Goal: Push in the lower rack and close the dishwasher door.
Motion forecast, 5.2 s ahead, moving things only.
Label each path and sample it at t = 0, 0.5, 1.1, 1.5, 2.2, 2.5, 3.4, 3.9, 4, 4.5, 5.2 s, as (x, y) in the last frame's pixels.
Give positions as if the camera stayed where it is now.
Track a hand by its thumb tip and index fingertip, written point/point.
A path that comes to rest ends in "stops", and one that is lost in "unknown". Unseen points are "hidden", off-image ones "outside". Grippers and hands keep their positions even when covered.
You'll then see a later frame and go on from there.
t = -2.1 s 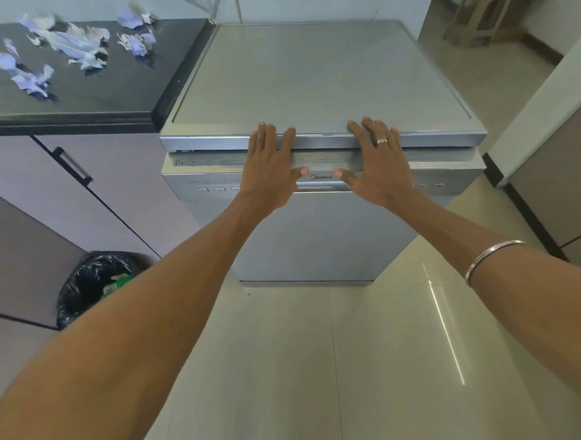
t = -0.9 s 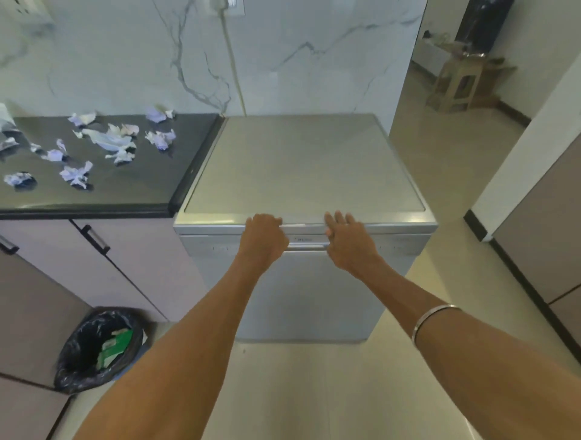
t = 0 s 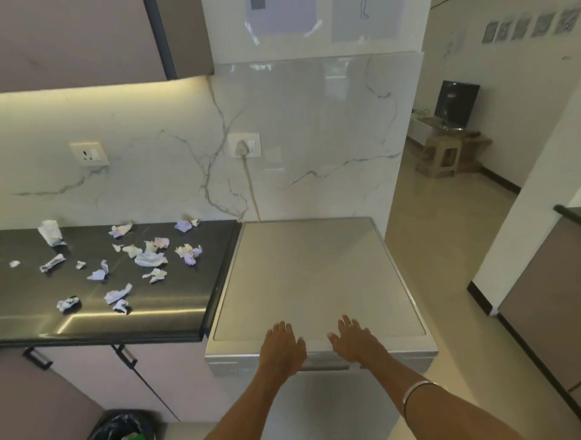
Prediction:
left hand: (298, 336)/(286, 322) (292, 268)/(280, 258) (270, 210)/(255, 198) (257, 172)/(250, 151) (255, 169)/(248, 146) (253, 172)/(251, 168) (248, 197)/(243, 193) (251, 238)/(241, 228) (247, 247)/(238, 238) (232, 296)/(226, 280) (224, 372)/(219, 340)
right hand: (330, 333)/(341, 321) (310, 270)/(324, 263) (286, 214)/(299, 209) (279, 184)/(292, 178) (280, 166)/(292, 156) (282, 167)/(293, 158) (279, 191)/(292, 181) (279, 233)/(293, 220) (279, 241)/(294, 229) (263, 294)/(282, 276) (272, 349)/(289, 327)

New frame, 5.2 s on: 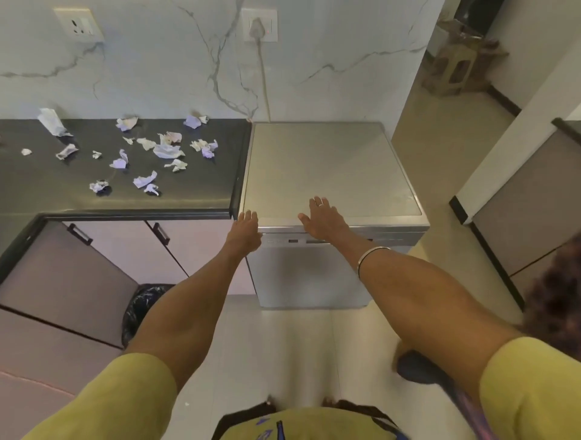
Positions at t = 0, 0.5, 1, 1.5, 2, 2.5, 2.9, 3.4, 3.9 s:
left hand: (260, 234)/(253, 212) (257, 248)/(254, 214) (261, 238)/(258, 214) (263, 243)/(259, 216) (265, 229)/(257, 215) (254, 226)/(247, 215) (254, 225)/(247, 214) (248, 220)/(242, 209) (211, 219)/(204, 207)
right hand: (302, 215)/(314, 201) (306, 245)/(313, 213) (308, 251)/(314, 214) (314, 250)/(315, 214) (301, 241)/(314, 212) (320, 221)/(332, 211) (317, 222)/(329, 213) (314, 215)/(325, 209) (281, 211)/(294, 203)

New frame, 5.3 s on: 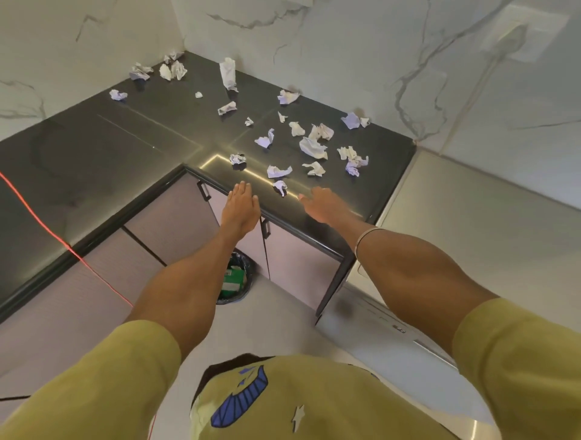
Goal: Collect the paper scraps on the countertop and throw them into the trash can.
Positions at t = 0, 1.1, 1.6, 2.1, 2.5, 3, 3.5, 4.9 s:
small white paper scrap: (281, 187) (281, 187) (279, 186) (263, 181) (259, 188) (250, 185) hidden hidden
elongated pale paper scrap: (279, 171) (279, 171) (279, 171) (279, 171) (273, 169) (282, 173) (273, 183) hidden
twisted white paper scrap: (314, 169) (314, 169) (314, 169) (314, 169) (314, 169) (314, 169) (314, 169) (273, 174)
left hand: (254, 197)/(246, 184) (256, 179)/(259, 176) (252, 179)/(260, 178) (256, 173)/(268, 177) (259, 176)/(265, 174) (255, 174)/(260, 174) (268, 161)/(276, 170) (267, 157)/(279, 166)
right hand: (302, 196)/(313, 198) (268, 186)/(280, 182) (282, 186)/(283, 183) (267, 178)/(268, 173) (279, 169)/(274, 166) (286, 167)/(281, 169) (271, 172)/(266, 163) (270, 167)/(264, 169)

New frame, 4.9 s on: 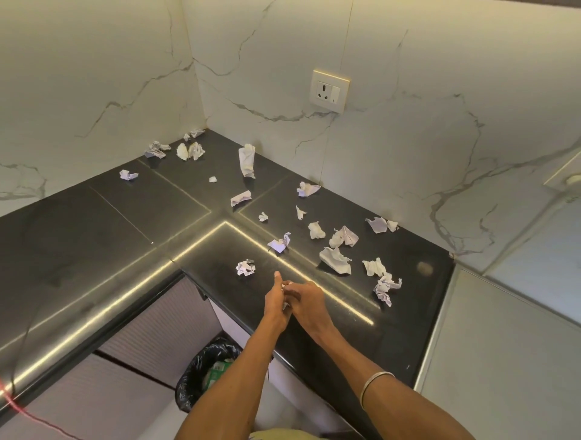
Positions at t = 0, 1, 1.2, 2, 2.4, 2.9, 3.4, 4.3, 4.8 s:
crumpled lilac paper scrap: (386, 288) (367, 288) (339, 280) (315, 288) (301, 287) (300, 289) hidden hidden hidden
large white paper scrap: (335, 260) (335, 260) (335, 260) (335, 260) (332, 257) (329, 269) (299, 277) (307, 272) (310, 270)
left hand: (281, 274)/(295, 287) (311, 271)/(323, 284) (309, 270)/(325, 280) (317, 273)/(326, 281) (304, 269)/(304, 276) (299, 270)/(301, 276) (296, 265)/(308, 271) (314, 256)/(309, 261) (319, 253)/(318, 255)
right hand: (283, 293)/(277, 295) (361, 290)/(367, 280) (334, 281)/(338, 270) (312, 298)/(309, 287) (333, 266)/(334, 245) (340, 277)/(339, 265) (308, 280)/(308, 267) (362, 275)/(362, 257) (370, 271)/(365, 266)

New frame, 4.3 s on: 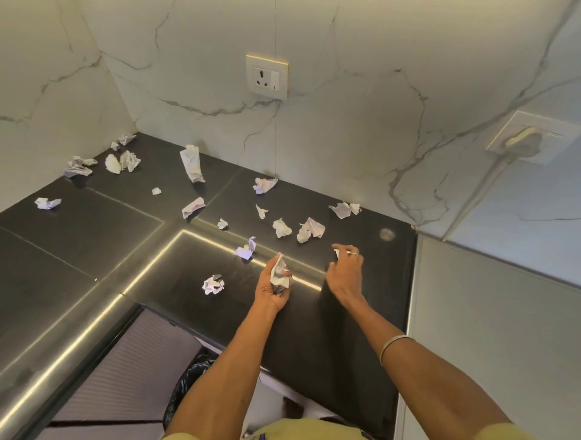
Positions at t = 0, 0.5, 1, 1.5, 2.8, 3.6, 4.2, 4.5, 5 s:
large white paper scrap: (280, 274) (284, 269) (280, 273) (269, 272) (265, 265) (236, 288) (197, 300) (214, 296) (231, 290)
cream paper scrap: (338, 253) (340, 256) (291, 263) hidden hidden hidden hidden hidden hidden
pinkish paper scrap: (310, 230) (310, 230) (310, 230) (310, 230) (274, 244) hidden hidden hidden hidden
balled-up white paper scrap: (213, 285) (213, 285) (213, 285) (213, 285) (213, 285) (213, 285) (220, 275) (209, 271) hidden
left hand: (285, 258)/(280, 264) (289, 253)/(288, 255) (282, 256)/(288, 256) (275, 254)/(280, 254) (264, 247)/(269, 246) (231, 271)/(233, 271) (181, 286)/(186, 285) (202, 277)/(216, 274) (222, 274)/(229, 270)
right hand: (335, 266)/(333, 248) (342, 260)/(336, 256) (288, 266)/(285, 267) (284, 277)/(275, 258) (276, 253)/(275, 242) (235, 267)/(235, 280) (218, 278)/(214, 280) (218, 263)/(207, 265) (242, 271)/(229, 271)

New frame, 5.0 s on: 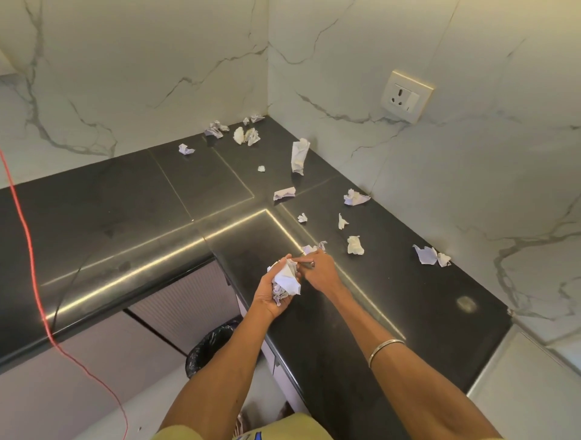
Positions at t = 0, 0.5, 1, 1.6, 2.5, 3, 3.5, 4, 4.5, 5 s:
large white paper scrap: (287, 280) (281, 264) (280, 264) (253, 272) (162, 325) (192, 343) (219, 364) stops
folded lilac paper scrap: (313, 249) (311, 250) (317, 252) (263, 261) hidden hidden hidden hidden hidden hidden
left hand: (286, 262)/(292, 262) (283, 247)/(286, 250) (281, 249)/(283, 251) (251, 256)/(253, 261) (162, 306)/(176, 311) (196, 331)/(203, 335) (217, 350)/(223, 358) (200, 360)/(219, 370) (180, 369)/(189, 376) (176, 366)/(178, 380)
right hand: (303, 268)/(293, 263) (323, 259)/(309, 243) (313, 263)/(318, 247) (269, 260)/(263, 258) (177, 310)/(171, 308) (206, 332)/(196, 332) (226, 355)/(226, 353) (232, 361)/(229, 366) (217, 372)/(214, 374) (208, 360)/(221, 359)

